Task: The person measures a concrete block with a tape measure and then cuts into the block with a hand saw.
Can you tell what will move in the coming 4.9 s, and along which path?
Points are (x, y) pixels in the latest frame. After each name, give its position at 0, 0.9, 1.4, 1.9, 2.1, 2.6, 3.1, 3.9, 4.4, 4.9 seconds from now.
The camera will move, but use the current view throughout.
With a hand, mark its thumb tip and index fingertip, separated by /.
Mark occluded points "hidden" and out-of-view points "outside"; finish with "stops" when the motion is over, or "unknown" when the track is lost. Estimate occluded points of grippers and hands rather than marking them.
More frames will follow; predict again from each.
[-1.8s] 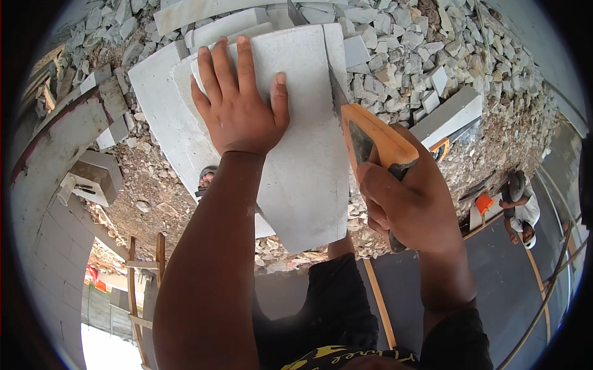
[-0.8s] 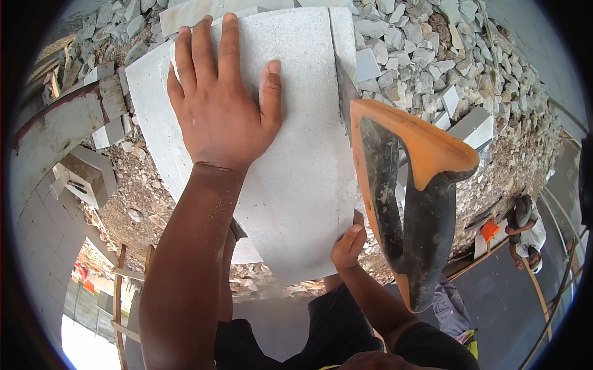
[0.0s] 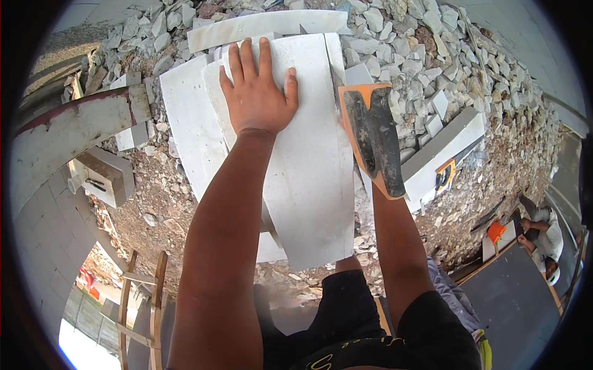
hand saw with orange and black handle: (363, 125) (364, 113) (382, 190) (367, 162) (358, 132) (370, 209) (368, 234) (378, 191) (380, 163) (370, 148)
left hand: (289, 70)/(263, 38) (300, 104)/(278, 73) (302, 119)/(286, 86) (297, 122)/(280, 88) (305, 121)/(290, 88) unknown
right hand: (347, 116)/(351, 122) (356, 111)/(370, 104) (393, 215)/(409, 197) (381, 169)/(395, 151) (365, 158)/(377, 145) (376, 238)/(383, 217) (370, 274)/(373, 258) (385, 216)/(408, 198) (377, 199)/(400, 179) (374, 174)/(396, 156)

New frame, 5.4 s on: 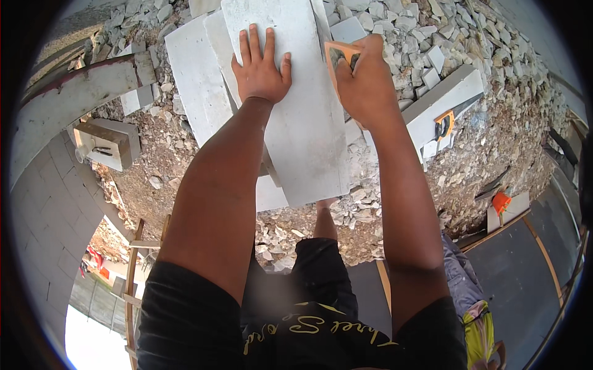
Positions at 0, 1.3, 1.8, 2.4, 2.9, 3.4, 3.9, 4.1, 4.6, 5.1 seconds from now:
hand saw with orange and black handle: (334, 54) (335, 63) (333, 96) (335, 91) (335, 90) (333, 100) (340, 156) (339, 152) (338, 154) (335, 157)
right hand: (340, 77)/(361, 62) (343, 103)/(358, 88) (341, 123)/(359, 110) (341, 117)/(358, 109) (344, 112)/(362, 104) (340, 124)/(357, 120) (340, 227)/(358, 217) (339, 225)/(356, 213) (340, 234)/(355, 221) (334, 223)/(349, 221)

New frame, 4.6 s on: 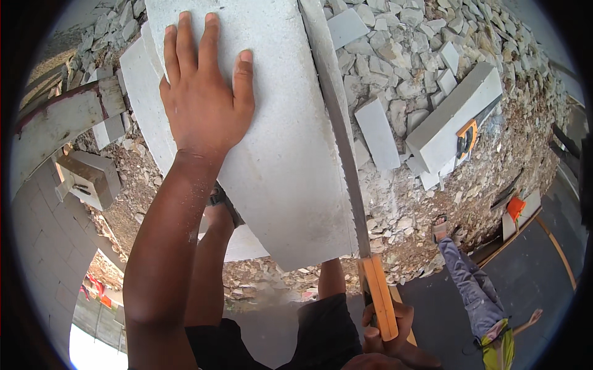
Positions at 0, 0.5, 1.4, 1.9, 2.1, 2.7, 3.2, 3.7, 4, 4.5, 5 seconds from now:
hand saw with orange and black handle: (357, 208) (353, 216) (349, 182) (324, 250) (371, 243) (371, 248) (371, 266) (368, 268) (357, 154) (353, 166) (353, 152)
right hand: (360, 332)/(380, 305) (351, 317)/(371, 307) (349, 241)/(353, 243) (349, 308)/(353, 306) (371, 314)/(384, 302) (381, 311)/(403, 298) (380, 327)/(392, 322) (376, 326)/(386, 326) (361, 204)/(384, 210) (360, 212)/(380, 216) (356, 191)/(376, 202)

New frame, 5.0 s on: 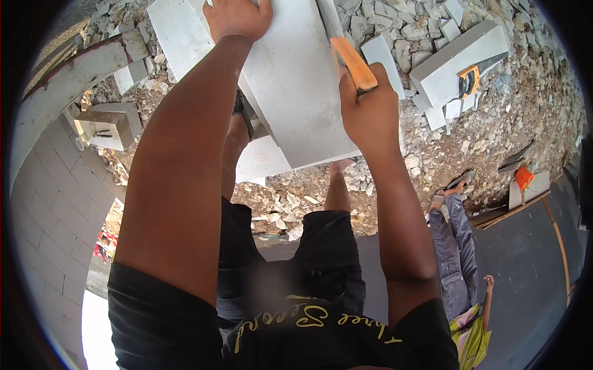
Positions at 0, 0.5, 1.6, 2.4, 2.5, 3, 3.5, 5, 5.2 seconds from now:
hand saw with orange and black handle: (339, 44) (333, 48) (343, 80) (347, 134) (362, 71) (344, 120) (355, 142) (351, 154) (350, 155)
right hand: (343, 72)/(361, 84) (341, 84)/(356, 96) (341, 130)/(361, 143) (354, 175)/(359, 180) (357, 89)/(366, 101) (340, 151)/(348, 160) (355, 174)/(362, 179) (354, 190)/(354, 190) (352, 192)/(352, 192)

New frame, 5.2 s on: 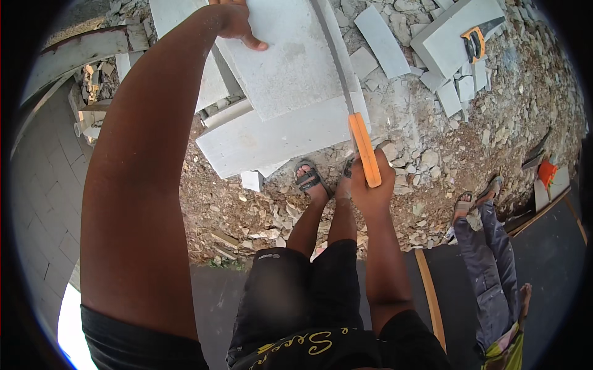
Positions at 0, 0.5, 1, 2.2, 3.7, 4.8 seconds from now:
hand saw with orange and black handle: (350, 104) (362, 133) (354, 101) (355, 134) outside outside
right hand: (358, 159)/(359, 159) (367, 176)/(369, 178) (364, 146)/(366, 152) (361, 180)/(365, 184) (345, 12)/(375, 5) outside

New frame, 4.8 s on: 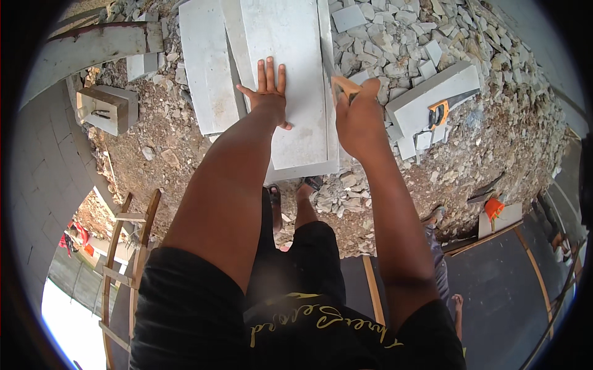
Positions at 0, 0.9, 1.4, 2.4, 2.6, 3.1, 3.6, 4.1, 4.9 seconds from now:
hand saw with orange and black handle: (336, 81) (339, 75) (338, 65) (333, 132) (345, 133) (342, 110) (339, 98) (333, 90) (346, 184)
left hand: (290, 120)/(282, 60) (308, 91)/(280, 56) (280, 5)/(253, 24) (271, 10)/(243, 31) (271, 9)/(243, 30) (281, 10)/(254, 31) (279, 7)/(251, 29) (276, 6)/(248, 27) (263, 6)/(237, 28)
right hand: (341, 95)/(360, 89) (340, 79)/(360, 76) (336, 73)/(347, 82) (339, 142)/(346, 152) (349, 156)/(352, 163) (349, 136)/(350, 142) (335, 133)/(340, 138) (337, 118)/(338, 123) (353, 227)/(354, 227)

